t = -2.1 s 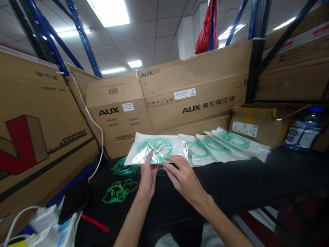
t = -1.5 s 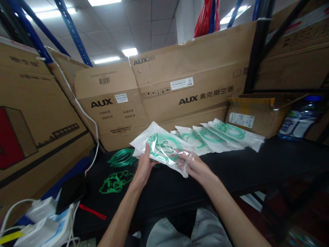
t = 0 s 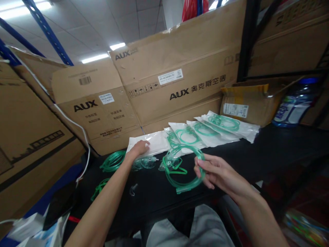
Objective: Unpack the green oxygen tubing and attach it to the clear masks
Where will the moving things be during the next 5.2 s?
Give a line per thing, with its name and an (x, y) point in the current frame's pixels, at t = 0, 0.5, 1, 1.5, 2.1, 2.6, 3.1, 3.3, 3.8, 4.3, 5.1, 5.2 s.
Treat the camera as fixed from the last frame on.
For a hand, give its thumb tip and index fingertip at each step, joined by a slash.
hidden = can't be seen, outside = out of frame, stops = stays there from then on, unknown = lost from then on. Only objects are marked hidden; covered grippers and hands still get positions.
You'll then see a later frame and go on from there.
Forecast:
coiled green oxygen tubing: (184, 168) (187, 171) (183, 173) (181, 180) (181, 180) (179, 179) (180, 180) (180, 180) (182, 185) (180, 185) (181, 160) (178, 156)
clear oxygen mask: (169, 163) (173, 168) (169, 171) (168, 174) (168, 179) (156, 176) (154, 188) (157, 190) (153, 191) (149, 193) stops
green elastic strap: (176, 167) (181, 177) (177, 180) (178, 188) (179, 190) (173, 189) (173, 190) (174, 191) (161, 208) stops
left hand: (150, 147)/(149, 144) (163, 145)/(160, 142) (163, 142)/(160, 140) (173, 168)/(174, 168) (174, 171)/(175, 177) (159, 171)/(159, 170) (151, 170)/(153, 170) (163, 168)/(160, 165) (179, 171)/(175, 163) (171, 167)/(168, 169) (173, 150)/(173, 155) (170, 150)/(169, 157)
right hand: (197, 161)/(196, 167) (194, 161)/(194, 168) (191, 164)/(192, 168) (179, 167)/(176, 166) (178, 168)/(175, 170) (180, 165)/(177, 168) (188, 164)/(190, 159) (191, 167)/(192, 165) (188, 164)/(184, 164) (188, 169)/(190, 168) (186, 148)/(187, 139) (189, 150)/(190, 143)

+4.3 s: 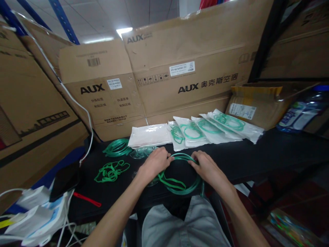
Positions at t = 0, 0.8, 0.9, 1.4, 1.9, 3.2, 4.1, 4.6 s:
coiled green oxygen tubing: (181, 174) (188, 150) (186, 147) (147, 142) (111, 144) (115, 148) stops
clear oxygen mask: (153, 181) (153, 181) (153, 181) (153, 181) (153, 181) (166, 160) (174, 156) (177, 154)
green elastic strap: (172, 183) (172, 183) (172, 183) (172, 183) (172, 183) (158, 182) (160, 178) (160, 173)
left hand: (174, 157)/(170, 159) (180, 141)/(178, 146) (177, 141)/(175, 148) (136, 137)/(137, 142) unknown
right hand: (189, 161)/(192, 161) (194, 140)/(194, 132) (196, 143)/(195, 137) (159, 136)/(158, 135) (123, 133)/(121, 133) (168, 165)/(166, 155) (172, 162)/(173, 151) (175, 159)/(176, 150)

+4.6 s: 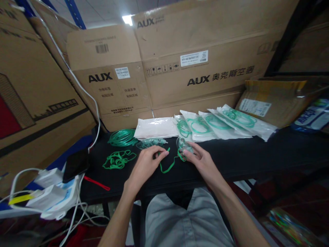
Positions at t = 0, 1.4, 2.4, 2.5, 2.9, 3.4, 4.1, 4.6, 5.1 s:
clear oxygen mask: (185, 146) (194, 142) (182, 155) (182, 156) (184, 159) (183, 159) (186, 157) (186, 160) (187, 162)
green elastic strap: (169, 163) (171, 168) (173, 172) stops
metal nose clip: hidden hidden (175, 154) (176, 157) (178, 160) (178, 161) (180, 153) (181, 154) (181, 159)
left hand: (168, 153)/(168, 155) (176, 159)/(175, 155) (173, 155)/(177, 152) (174, 157)/(178, 153) (178, 162)/(180, 152) (179, 161)/(177, 152) (181, 157)/(180, 159) (181, 158)/(181, 159) (184, 167)/(185, 154)
right hand: (184, 151)/(184, 143) (189, 147)/(193, 139) (182, 156)/(178, 149) (183, 157)/(177, 149) (181, 162)/(177, 149) (181, 160)/(176, 148) (183, 155)/(178, 146) (183, 156)/(175, 149) (183, 156)/(178, 155)

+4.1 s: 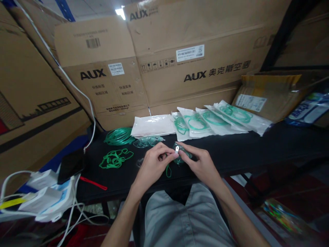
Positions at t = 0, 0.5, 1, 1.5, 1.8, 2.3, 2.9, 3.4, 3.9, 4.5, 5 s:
clear oxygen mask: (182, 154) (182, 157) (184, 159) (183, 155) (182, 156) (175, 158) (179, 153) (184, 149) (185, 147) (183, 148) (159, 135)
green elastic strap: (169, 171) (169, 171) (169, 171) (169, 171) (169, 171) (169, 171) (169, 171) (168, 163) (169, 164) (118, 156) (107, 163)
metal nose clip: (177, 150) (177, 151) (177, 157) (171, 154) (167, 151) hidden hidden hidden hidden (138, 163) (138, 163)
left hand: (177, 154)/(177, 156) (178, 155)/(177, 156) (181, 164)/(181, 151) (174, 160)/(177, 148) (168, 156)/(171, 146) (146, 165)/(144, 162) (144, 159)/(147, 157) (164, 165)/(164, 152) (168, 165)/(168, 166) (119, 153)/(114, 154) (143, 139)/(142, 136)
right hand: (179, 152)/(174, 143) (180, 154)/(172, 147) (180, 154)/(175, 152) (179, 160)/(176, 150) (179, 159)/(177, 150) (174, 161)/(172, 156) (177, 156)/(176, 151) (181, 151)/(180, 146) (182, 149)/(181, 144) (181, 150)/(180, 145) (163, 139)/(163, 133)

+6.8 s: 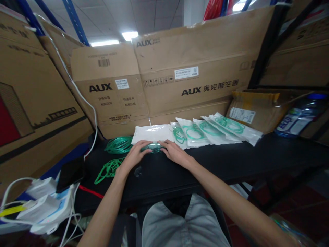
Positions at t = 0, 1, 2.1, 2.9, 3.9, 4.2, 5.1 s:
white and clear plastic pouch: (235, 128) (235, 128) (247, 119) (162, 130) (168, 130) (161, 130) (156, 132)
coiled green oxygen tubing: (229, 125) (229, 125) hidden (160, 128) (169, 130) (176, 137) (185, 154)
clear oxygen mask with strap: hidden hidden hidden (154, 129) (166, 130) (171, 136) (177, 149)
left hand: (152, 150)/(153, 143) (151, 149)/(155, 142) (149, 141)/(152, 140) (153, 130)/(157, 130) (162, 139)/(160, 135) (144, 131)/(146, 132) (145, 131)/(144, 128)
right hand: (162, 150)/(157, 142) (167, 145)/(158, 136) (238, 111)/(233, 111) (162, 140)/(157, 140) (181, 138)/(180, 139) (188, 137)/(188, 144) (200, 151)/(199, 158)

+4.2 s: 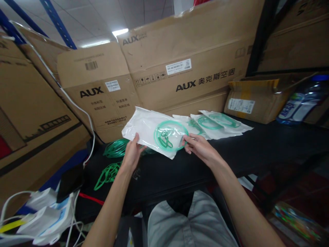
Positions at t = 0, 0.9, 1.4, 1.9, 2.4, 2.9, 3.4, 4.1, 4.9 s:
coiled green oxygen tubing: (172, 136) (182, 153) (180, 158) (179, 160) (177, 162) (177, 164) (179, 168) (180, 170) (181, 171)
clear oxygen mask with strap: (166, 136) (173, 149) (172, 156) (169, 156) (167, 156) (165, 160) (168, 162) (171, 166) (171, 163)
left hand: (139, 133)/(142, 133) (142, 133)/(140, 129) (149, 140)/(147, 136) (164, 130)/(154, 129) (170, 127)/(167, 132) (174, 159)/(172, 160) (176, 161)/(178, 162) (174, 166)/(176, 164) (172, 166)/(176, 160)
right hand: (183, 136)/(185, 142) (196, 150)/(197, 156) (190, 151)/(188, 159) (186, 152)/(189, 164) (183, 154)/(185, 161) (185, 155)/(182, 145) (180, 162)/(175, 162) (183, 164)/(177, 167) (181, 163)/(180, 167)

